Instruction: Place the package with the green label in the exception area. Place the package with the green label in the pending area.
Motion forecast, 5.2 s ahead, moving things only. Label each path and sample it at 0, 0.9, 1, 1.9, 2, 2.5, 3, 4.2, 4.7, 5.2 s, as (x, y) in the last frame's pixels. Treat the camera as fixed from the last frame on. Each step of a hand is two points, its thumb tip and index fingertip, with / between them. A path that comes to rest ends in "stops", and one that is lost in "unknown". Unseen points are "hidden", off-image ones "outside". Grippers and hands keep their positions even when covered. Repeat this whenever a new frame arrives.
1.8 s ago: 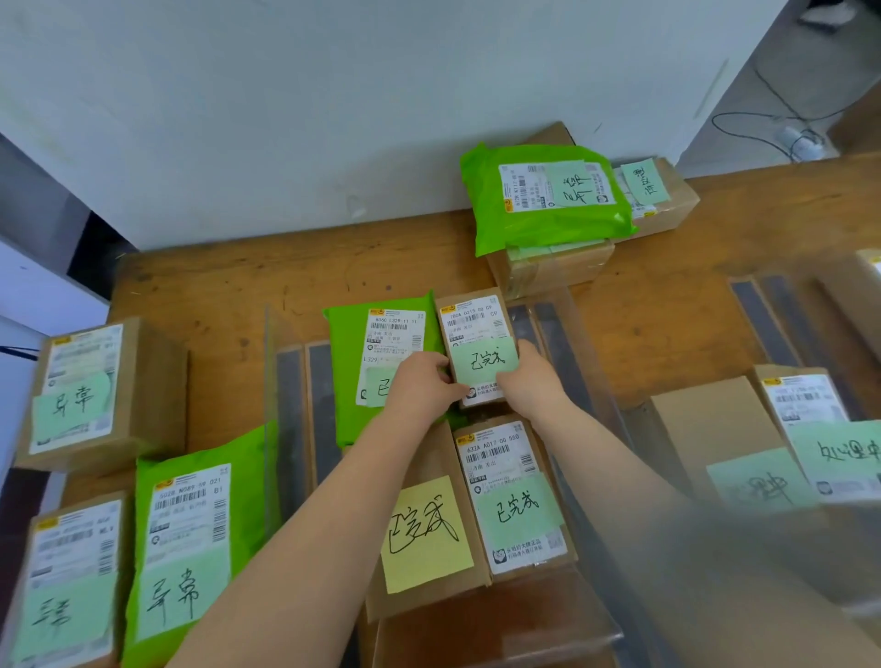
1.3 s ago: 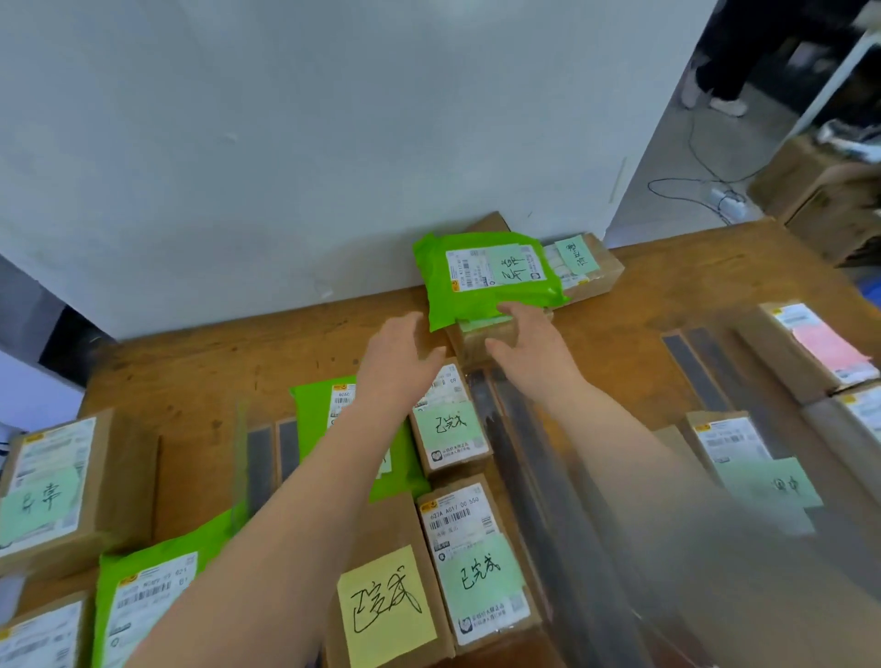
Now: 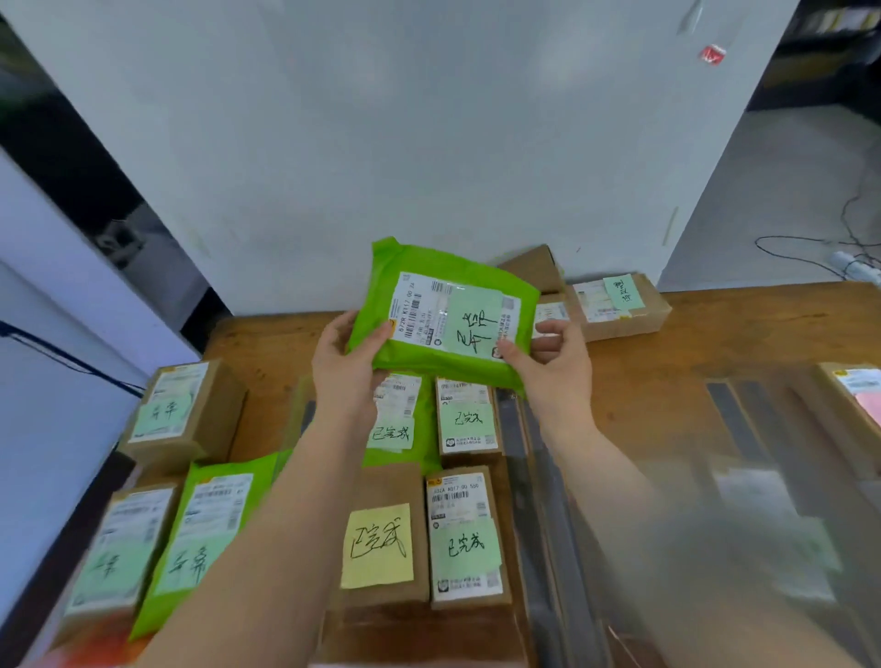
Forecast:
green mailer bag with 异常 note: (446, 315) outside outside (59, 622) (70, 600) (145, 483) (224, 404) (264, 406) stops
left hand: (391, 324)/(371, 311) outside outside outside (25, 657)/outside (110, 519)/(83, 463) (182, 420)/(193, 386) (184, 404)/(199, 365) (290, 548)/(304, 466) (510, 552)/(513, 462)
right hand: (498, 338)/(532, 325) outside outside (64, 657)/(71, 627) (76, 629)/(91, 594) (136, 515)/(149, 491) (213, 418)/(244, 404) (222, 400)/(234, 372) (406, 611)/(407, 514) outside/(680, 584)

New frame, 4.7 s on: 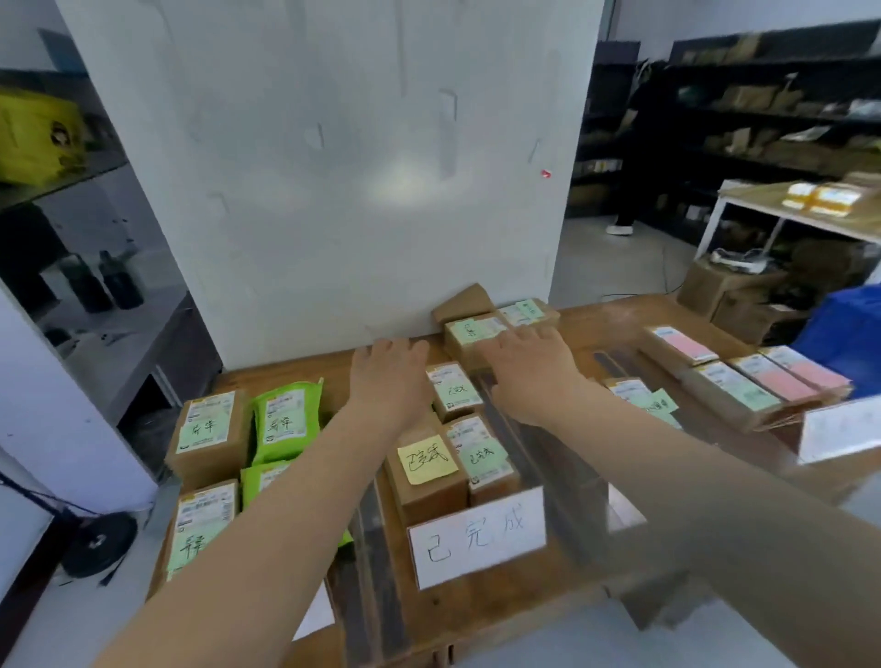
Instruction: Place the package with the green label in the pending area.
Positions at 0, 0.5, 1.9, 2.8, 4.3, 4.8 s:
taped cardboard box with green 待处理 note: (526, 315) (526, 315) (526, 315) (527, 317) (783, 282) outside
left hand: (428, 374)/(421, 343) (528, 360)/(518, 327) (585, 320)/(568, 307) (529, 316)/(511, 314) (817, 299)/(751, 277) outside/(861, 282)
right hand: (495, 379)/(481, 347) (613, 368)/(595, 339) (621, 315)/(601, 296) (540, 312)/(539, 312) (846, 298)/(818, 282) outside

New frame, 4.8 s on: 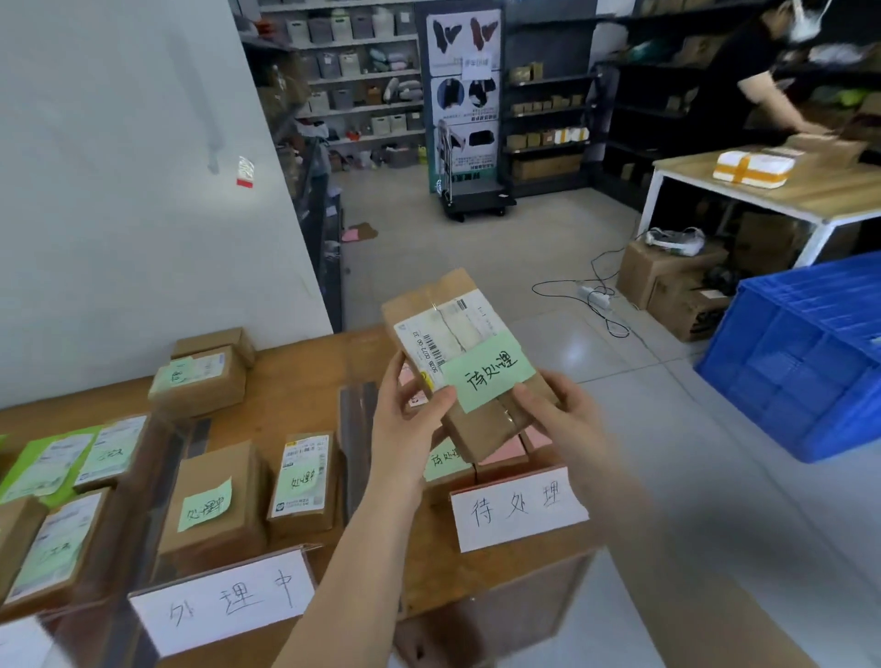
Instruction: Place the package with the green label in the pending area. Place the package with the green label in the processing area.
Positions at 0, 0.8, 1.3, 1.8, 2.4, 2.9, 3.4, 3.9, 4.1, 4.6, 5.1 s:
taped cardboard box with green 待处理 note: (465, 364) (491, 334) (479, 349) (472, 364) stops
cardboard box with green 处理中 note and blue-marked label: (197, 381) (197, 381) (197, 381) (197, 381) (197, 381) (197, 381) (197, 381) (197, 381) (197, 381) (198, 378) (161, 324)
left hand: (456, 386)/(407, 347) (476, 336)/(460, 327) (466, 353)/(462, 344) (469, 371)/(460, 362) (372, 352)/(337, 319) (145, 448)/(93, 400) (6, 502)/outside (85, 409)/(74, 372) (117, 388)/(113, 364) (162, 382)/(158, 380) (112, 339)/(101, 322)
right hand: (508, 383)/(515, 370) (516, 343)/(513, 331) (496, 357)/(493, 351) (486, 377)/(489, 365) (406, 333)/(387, 308) (227, 401)/(204, 363) (112, 457)/(97, 407) (157, 387)/(155, 356) (183, 378)/(188, 353) (210, 368)/(235, 352) (186, 326)/(205, 308)

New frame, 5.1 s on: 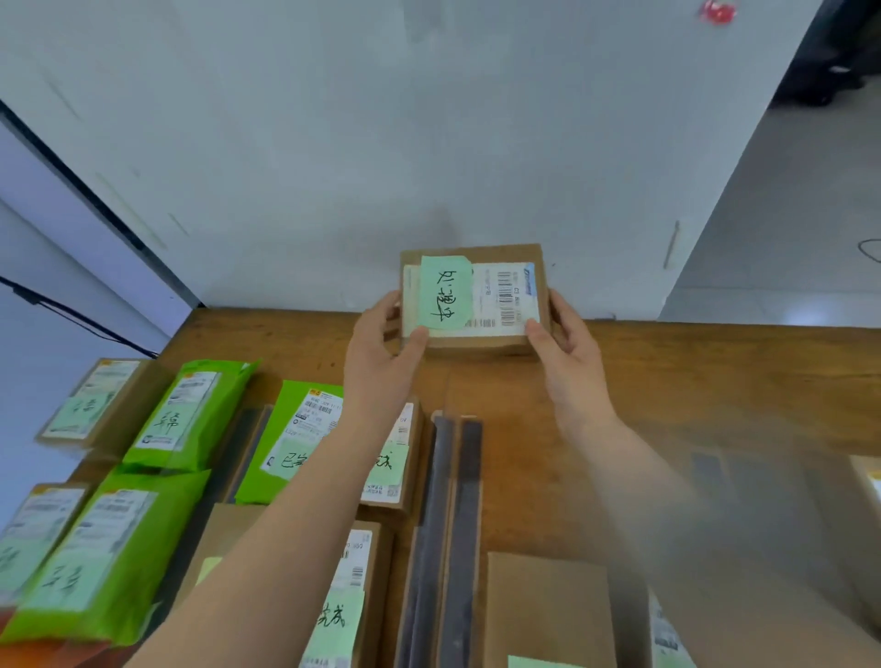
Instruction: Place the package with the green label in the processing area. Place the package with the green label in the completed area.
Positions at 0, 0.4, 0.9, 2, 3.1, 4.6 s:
cardboard box with green 处理中 note and blue-marked label: (474, 298) (489, 412) outside outside (618, 485) (625, 500)
left hand: (417, 323)/(401, 286) (369, 457)/(349, 419) outside outside (599, 513)/(583, 499) (452, 306)/(432, 291)
right hand: (526, 322)/(547, 285) (566, 421)/(595, 372) outside outside (647, 503)/(641, 480) (531, 300)/(551, 295)

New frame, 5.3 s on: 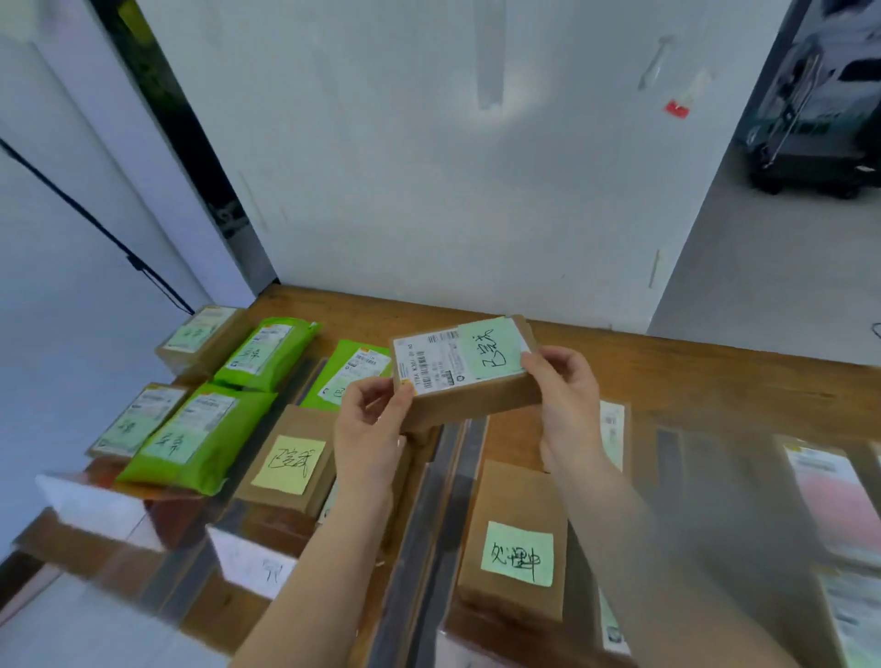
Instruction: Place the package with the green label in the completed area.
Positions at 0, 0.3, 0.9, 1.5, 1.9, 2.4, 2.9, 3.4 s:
cardboard box with large green 已完成 note: (465, 369) (375, 429) outside outside (81, 613) (288, 464) (358, 461) (359, 461)
left hand: (407, 385)/(398, 385) (315, 456)/(296, 433) outside outside (36, 613)/(26, 541) (268, 470)/(260, 422) (334, 464)/(346, 437) (336, 462)/(344, 438)
right hand: (524, 350)/(535, 346) (429, 430)/(457, 386) outside outside (100, 622)/(137, 574) (293, 475)/(327, 453) (356, 472)/(390, 460) (357, 472)/(397, 455)

